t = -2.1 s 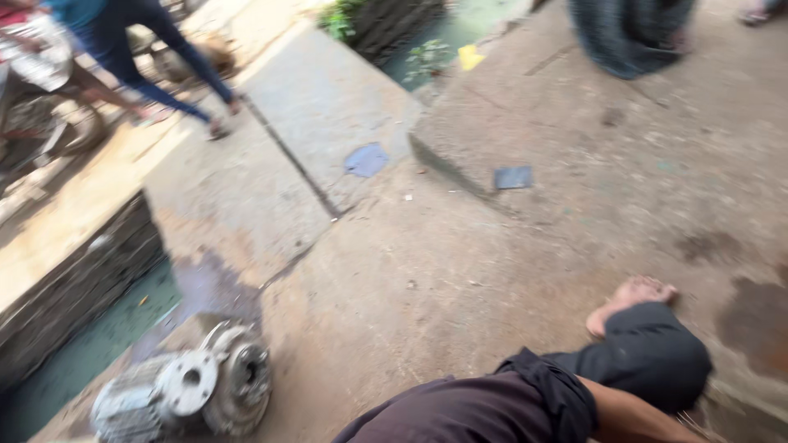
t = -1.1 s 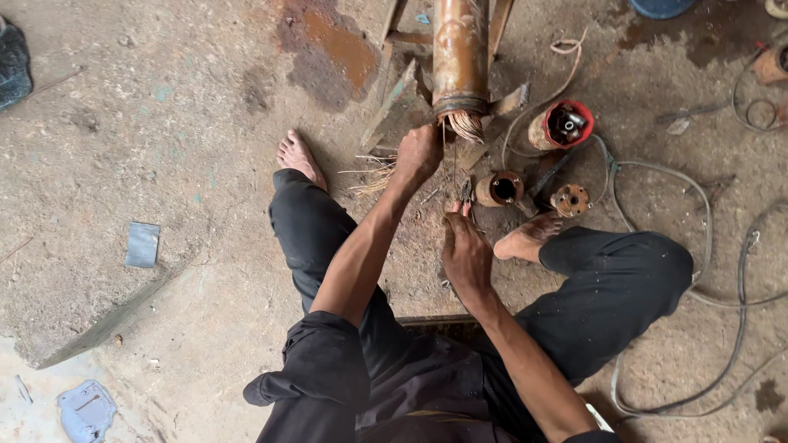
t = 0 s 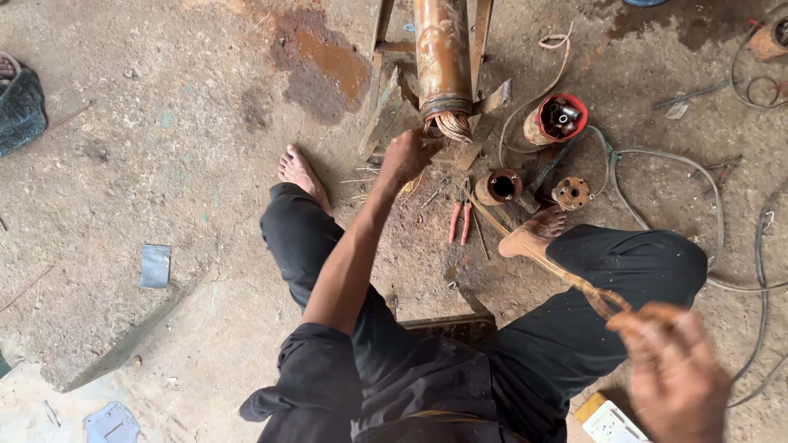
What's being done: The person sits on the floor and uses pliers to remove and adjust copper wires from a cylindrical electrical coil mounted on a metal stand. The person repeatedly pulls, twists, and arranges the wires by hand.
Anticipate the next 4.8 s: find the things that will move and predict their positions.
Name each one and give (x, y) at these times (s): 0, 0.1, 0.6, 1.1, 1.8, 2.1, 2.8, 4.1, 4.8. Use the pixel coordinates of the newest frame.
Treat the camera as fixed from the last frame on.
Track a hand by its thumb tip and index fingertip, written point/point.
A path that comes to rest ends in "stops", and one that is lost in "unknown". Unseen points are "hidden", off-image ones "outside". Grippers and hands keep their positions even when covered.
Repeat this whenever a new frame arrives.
bundle of copper wire strands: (406, 182) (407, 183) (409, 194) (400, 194) (372, 171) (362, 180) (357, 168) (364, 170) (403, 185)
left hand: (437, 143)/(436, 139) (437, 148)/(436, 139) (431, 136)/(450, 152) (431, 153)/(431, 153) (427, 141)/(423, 132) (426, 136)/(424, 129) (429, 132)/(428, 127) (430, 130)/(427, 125) (448, 158)/(442, 163)
right hand: (628, 328)/(618, 319) (647, 311)/(637, 305) (462, 187)/(449, 189) (456, 161)/(455, 151) (442, 145)/(443, 135) (438, 142)/(441, 132) (446, 154)/(444, 141) (471, 304)/(471, 302) (517, 271)/(514, 260)

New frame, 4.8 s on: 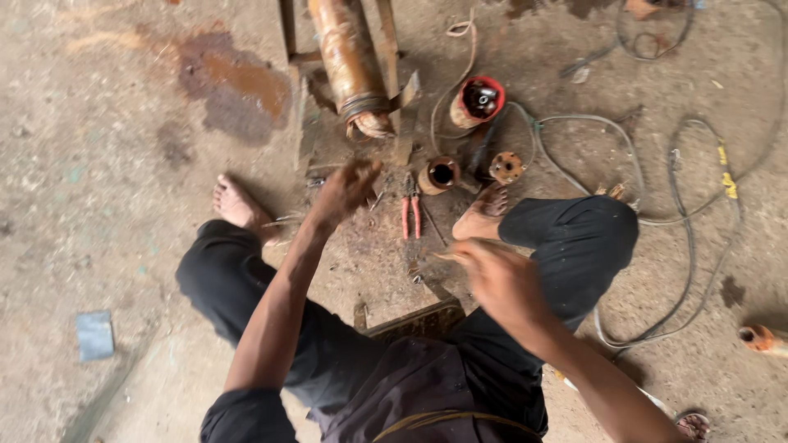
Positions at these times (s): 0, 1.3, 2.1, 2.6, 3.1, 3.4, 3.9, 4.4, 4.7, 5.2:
bundle of copper wire strands: (339, 203) (340, 181) (329, 178) (323, 209) (287, 223) (296, 226) (304, 215) (302, 215) (302, 217) (307, 207)
left hand: (375, 167)/(372, 172) (392, 173)/(401, 161) (381, 156)/(388, 147) (369, 153)/(377, 148) (321, 154)/(329, 146) (333, 159)/(336, 152) (352, 162)/(351, 155) stops
right hand: (463, 261)/(458, 252) (283, 241)/(278, 238) (453, 231)/(455, 224) (483, 249)/(495, 250) (379, 182)/(379, 159) (365, 162)/(369, 146) (369, 165)/(365, 153) (374, 167)/(365, 151) (369, 167)/(365, 155) (372, 183)/(369, 181)

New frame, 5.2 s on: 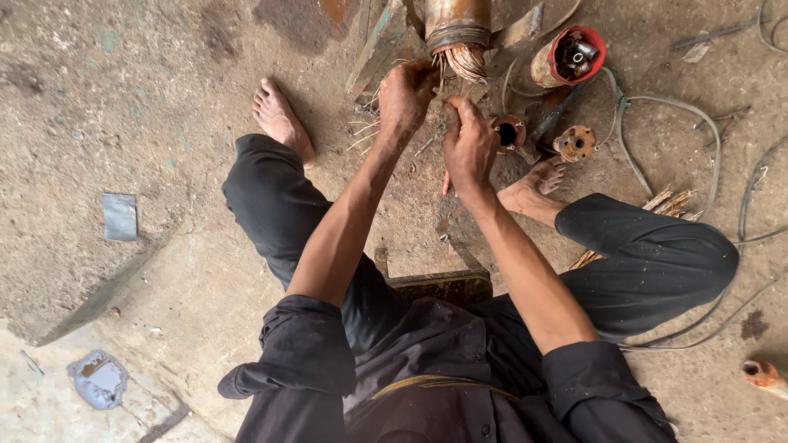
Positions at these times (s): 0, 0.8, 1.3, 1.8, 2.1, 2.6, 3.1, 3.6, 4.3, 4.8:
bundle of copper wire strands: (373, 117) (374, 121) (378, 126) (382, 123) (380, 123) (380, 121) (413, 144) (469, 128) (436, 146) (428, 144)
left hand: (435, 73)/(434, 64) (432, 71)/(435, 62) (450, 102)/(443, 82) (449, 92)/(442, 84) (451, 89)/(440, 80) (453, 92)/(440, 73) (449, 108)/(446, 85) (468, 120)/(472, 116) (463, 114)/(475, 103) (429, 93)/(443, 88)
right hand: (453, 108)/(450, 105) (467, 224)/(465, 218) (473, 224)/(476, 217) (469, 247)/(468, 240) (481, 283)/(483, 275) (596, 353)/(590, 346) (752, 280)/(761, 269) (487, 149)/(477, 141) (506, 189)/(498, 182) (473, 141)/(472, 111)

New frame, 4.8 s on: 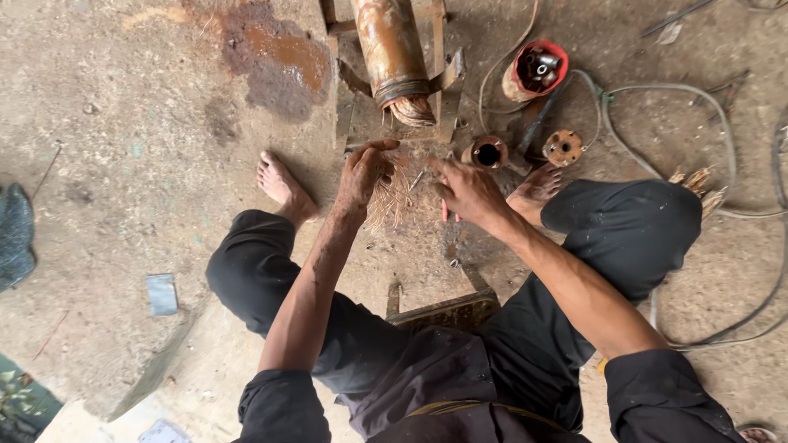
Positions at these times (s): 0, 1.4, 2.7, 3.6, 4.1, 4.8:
bundle of copper wire strands: (392, 197) (383, 184) (394, 194) (394, 202) (394, 194) (403, 225)
left hand: (380, 153)/(395, 145) (389, 147)/(396, 151) (392, 146)/(404, 152) (392, 145)/(405, 156) (384, 149)/(392, 140) (386, 197)/(395, 188)
right hand: (436, 184)/(428, 158) (420, 158)/(422, 148) (425, 183)/(418, 155) (443, 116)/(415, 132) (398, 171)/(406, 136) (446, 240)/(441, 227)

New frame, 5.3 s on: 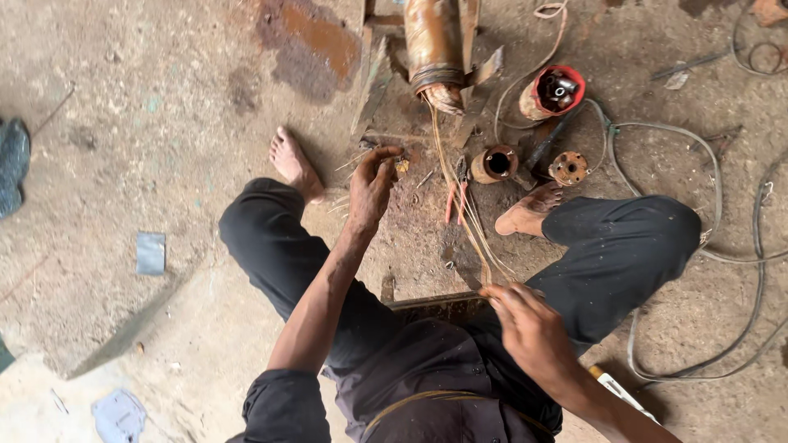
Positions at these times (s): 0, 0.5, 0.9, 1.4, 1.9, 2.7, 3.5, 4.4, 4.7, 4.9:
bundle of copper wire strands: (357, 178) (363, 203) (419, 197) (397, 196) (395, 151) (418, 144) (415, 175) (444, 159) (444, 162) (443, 169)
left hand: (389, 161)/(397, 153) (414, 167)/(423, 165) (414, 169)/(439, 181) (429, 180)/(435, 160) (409, 145)/(413, 112) (418, 95)/(411, 86) (422, 105)/(420, 97) (431, 123)/(431, 125) (437, 132)/(438, 134) (430, 143)/(440, 165)
right hand: (497, 301)/(490, 290) (512, 272)/(501, 258) (435, 204)/(427, 199) (451, 193)/(457, 168) (393, 176)/(420, 111) (411, 161)/(418, 151) (434, 207)/(459, 149) (439, 165)/(449, 144) (462, 151)/(442, 169) (464, 156)/(448, 182)

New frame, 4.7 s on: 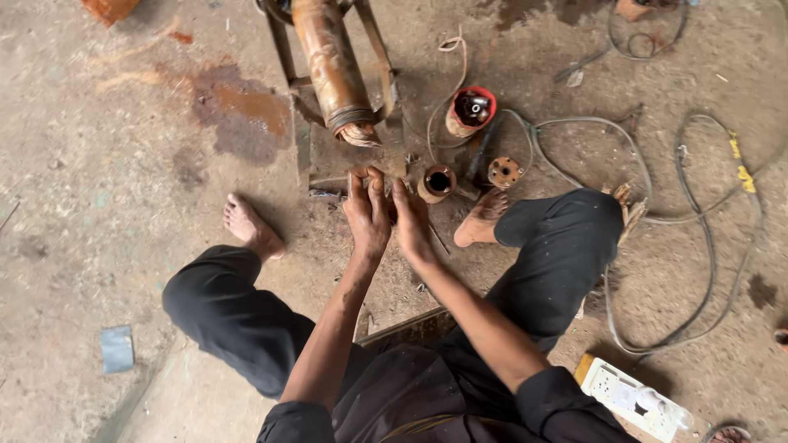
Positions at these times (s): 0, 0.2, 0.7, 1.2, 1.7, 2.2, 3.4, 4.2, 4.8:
bundle of copper wire strands: (388, 203) (388, 209) (389, 216) (401, 201) (427, 198) (426, 178) (449, 214) (405, 248) (410, 175)
left hand: (374, 178)/(376, 179) (370, 189)/(385, 206) (374, 200)/(393, 216) (362, 211)/(373, 233) (368, 230)/(374, 230) (427, 228)/(388, 150) (416, 274)/(423, 272) (345, 215)/(335, 218) (403, 266)/(415, 267)
right hand: (401, 189)/(389, 209) (404, 194)/(398, 219) (397, 187)/(396, 218) (431, 139)/(434, 175) (461, 116)/(464, 154) (459, 115)/(450, 142) (473, 235)/(455, 168) (470, 292)/(442, 285) (505, 183)/(517, 151)

